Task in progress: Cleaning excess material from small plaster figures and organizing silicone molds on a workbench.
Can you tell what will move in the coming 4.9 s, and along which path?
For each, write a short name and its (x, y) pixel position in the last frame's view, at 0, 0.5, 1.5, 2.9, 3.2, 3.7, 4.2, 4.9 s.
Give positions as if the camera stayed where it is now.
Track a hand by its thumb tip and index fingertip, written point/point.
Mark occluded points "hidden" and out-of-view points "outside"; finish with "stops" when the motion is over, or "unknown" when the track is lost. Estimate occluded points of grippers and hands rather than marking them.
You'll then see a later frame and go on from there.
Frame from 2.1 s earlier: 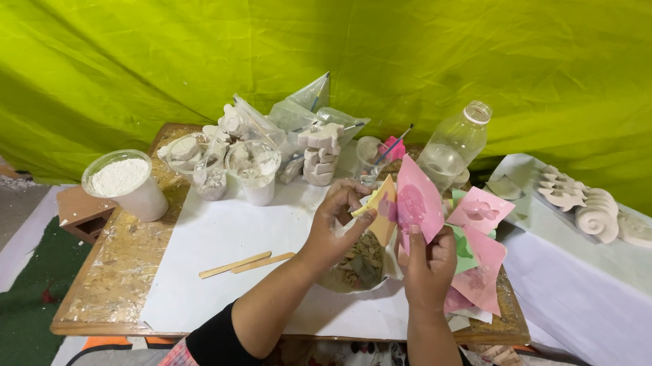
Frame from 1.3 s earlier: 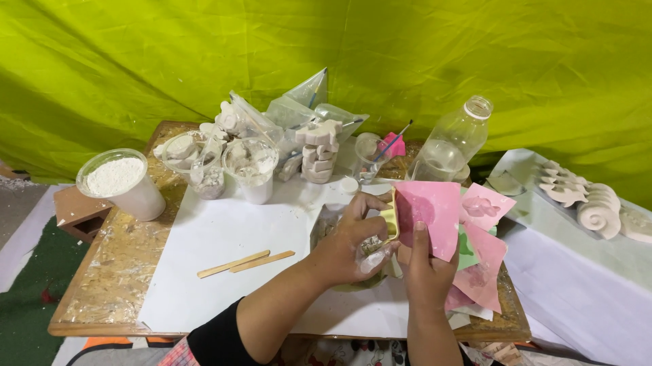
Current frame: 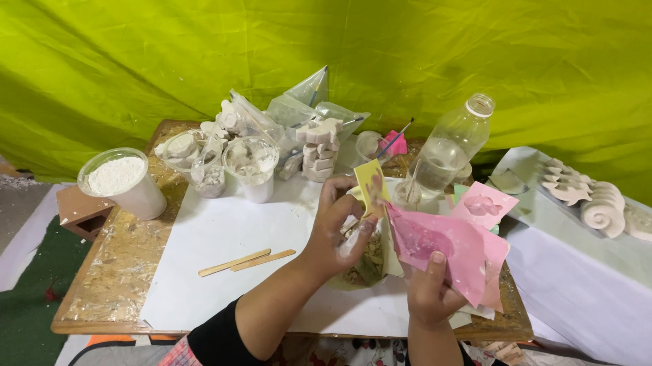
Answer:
large pink silicone mold: (438, 248) (455, 226) (429, 213) (500, 274) (495, 278) stops
yellow silicone mold: (372, 189) (361, 199) (378, 242) (365, 215) (354, 204) (350, 196) (354, 191) (361, 187)
small pink-stained plaster figure: (375, 189) (362, 196) (381, 242) (365, 215) (353, 204) (351, 196) (353, 188) (360, 193)
left hand: (371, 219)/(359, 221) (326, 180)/(326, 192) (364, 202)/(362, 220) (344, 178)/(346, 190) (323, 170)/(333, 185) (319, 165)/(329, 177) (322, 166)/(336, 171) (340, 171)/(346, 170)
right hand: (439, 258)/(458, 248) (472, 230)/(475, 225) (422, 225)/(415, 217) (492, 262)/(513, 241) (384, 213)/(387, 190) (344, 209)/(353, 198) (365, 189)/(359, 191) (381, 187)/(381, 199)

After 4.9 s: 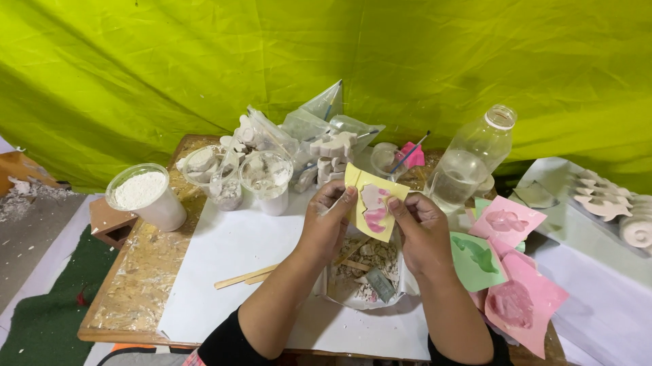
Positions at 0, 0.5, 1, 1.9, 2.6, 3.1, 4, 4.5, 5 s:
yellow silicone mold: (375, 201) (375, 204) (379, 200) (404, 199) (397, 200) (401, 203) (403, 201) (395, 205) (425, 201)
small pink-stained plaster figure: (374, 207) (375, 210) (376, 216) (369, 214) (368, 224) (379, 229) (375, 224) (374, 218) (368, 214)
left hand: (353, 185)/(359, 185) (351, 186)/(358, 192) (356, 193)/(364, 195) (376, 214)/(360, 189) (376, 222)/(367, 187) (378, 224)/(379, 197) (373, 220)/(381, 206) (374, 211)/(379, 203) (366, 207)/(370, 194)
right hand: (395, 202)/(396, 213) (396, 199)/(396, 210) (399, 193)/(402, 206) (404, 195)/(415, 201) (398, 196)/(410, 198) (425, 192)/(417, 186) (406, 200)/(418, 172) (391, 214)/(396, 190) (424, 197)/(453, 177)

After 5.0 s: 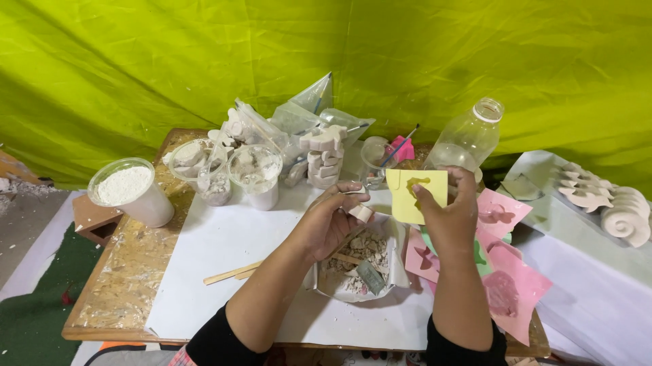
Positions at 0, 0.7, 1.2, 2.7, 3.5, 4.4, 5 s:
yellow silicone mold: (416, 194) (470, 177) (553, 253) (455, 240) (446, 224) stops
pink starfish silicone mold: (422, 256) (422, 256) (422, 256) (422, 256) (448, 257) (467, 246) (475, 256)
right hand: (415, 191)/(443, 170) (478, 182)/(512, 172) (559, 262)/(590, 271) (432, 263)/(437, 261) (480, 261)/(469, 258) (493, 258)/(484, 261) (514, 258)/(497, 264)

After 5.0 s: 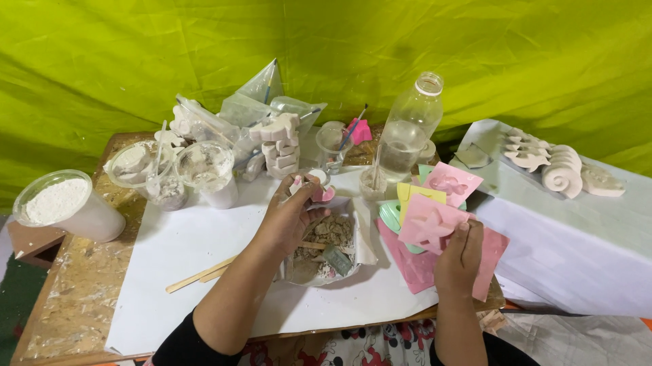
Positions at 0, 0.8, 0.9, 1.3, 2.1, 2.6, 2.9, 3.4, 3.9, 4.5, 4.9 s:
small pink-stained plaster figure: (313, 189) (315, 190) (314, 190) (315, 191) (312, 186) (317, 198) (305, 196) (302, 188) stops
pink starfish silicone mold: (432, 225) (433, 209) stops
small gray-green sandpaper piece: (338, 260) (338, 260) (338, 260) (338, 260) (357, 221) (367, 192) (346, 181) (311, 174) (301, 182) (296, 188) (300, 182)
left hand: (315, 182)/(312, 179) (313, 181)/(309, 175) (314, 184)/(312, 179) (313, 183)/(309, 185) (319, 186)/(308, 170) (324, 187)/(332, 182) (309, 187)/(319, 182) (287, 175)/(310, 168) (294, 170)/(308, 177) (293, 170)/(298, 180) (287, 171)/(305, 165)
right hand: (466, 222)/(452, 230) (407, 222)/(424, 210) (409, 221)/(425, 211) (375, 240)/(384, 234) (359, 228)/(347, 222) (365, 202)/(371, 199) (350, 195)/(348, 189) (309, 188)/(311, 182) (316, 191)/(302, 190) (309, 197)/(300, 196) (307, 189)/(296, 190)

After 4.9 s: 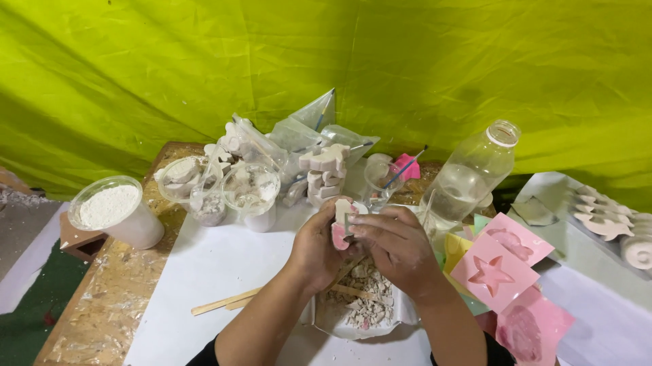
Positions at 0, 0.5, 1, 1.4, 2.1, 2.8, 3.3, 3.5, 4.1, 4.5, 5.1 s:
small pink-stained plaster figure: (342, 224) (346, 224) (345, 227) (347, 224) (352, 231) (351, 234) (339, 219) (340, 220) (339, 220) (339, 219) (351, 234)
small gray-green sandpaper piece: (349, 223) (341, 235) (346, 231) (340, 238) (350, 226) (357, 218) (338, 235) (342, 233) (349, 229) (340, 234) (372, 214)
left hand: (333, 205)/(351, 200) (336, 212)/(354, 210) (337, 205)/(357, 211) (339, 209)/(358, 214) (338, 204)/(367, 215) (333, 196)/(371, 208) (317, 191)/(351, 194) (318, 190)/(353, 194) (313, 186)/(349, 190) (323, 191)/(356, 194) (338, 208)/(363, 209)
right hand: (356, 231)/(345, 232) (343, 236)/(337, 237) (352, 236)/(346, 238) (347, 241)/(339, 243) (369, 224)/(353, 229) (368, 219)/(361, 221) (351, 236)/(341, 237) (354, 237)/(343, 235) (360, 234)/(348, 233) (361, 235)/(340, 235) (384, 222)/(366, 224)

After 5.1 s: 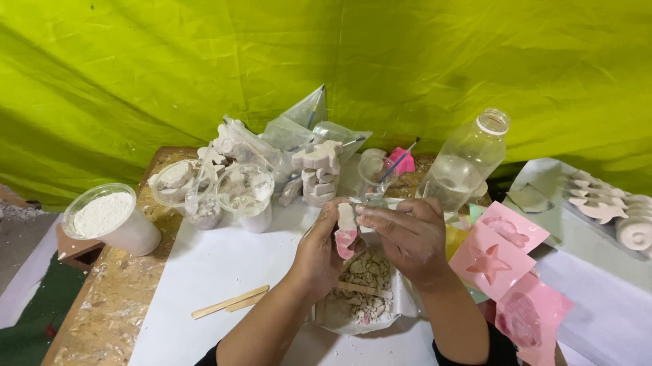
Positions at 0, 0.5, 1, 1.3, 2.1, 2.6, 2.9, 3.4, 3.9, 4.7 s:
small gray-green sandpaper piece: (365, 208) (353, 219) (384, 205) (365, 212) (358, 222) (379, 213) (368, 225) (342, 238) (345, 241) (352, 238)
right hand: (376, 216)/(359, 220) (373, 218)/(351, 224) (392, 211)/(380, 214) (372, 221)/(360, 221) (369, 229)/(358, 231) (388, 217)/(378, 221) (381, 223)/(366, 227) (355, 237)/(346, 241) (344, 259)/(333, 252) (351, 250)/(340, 251)

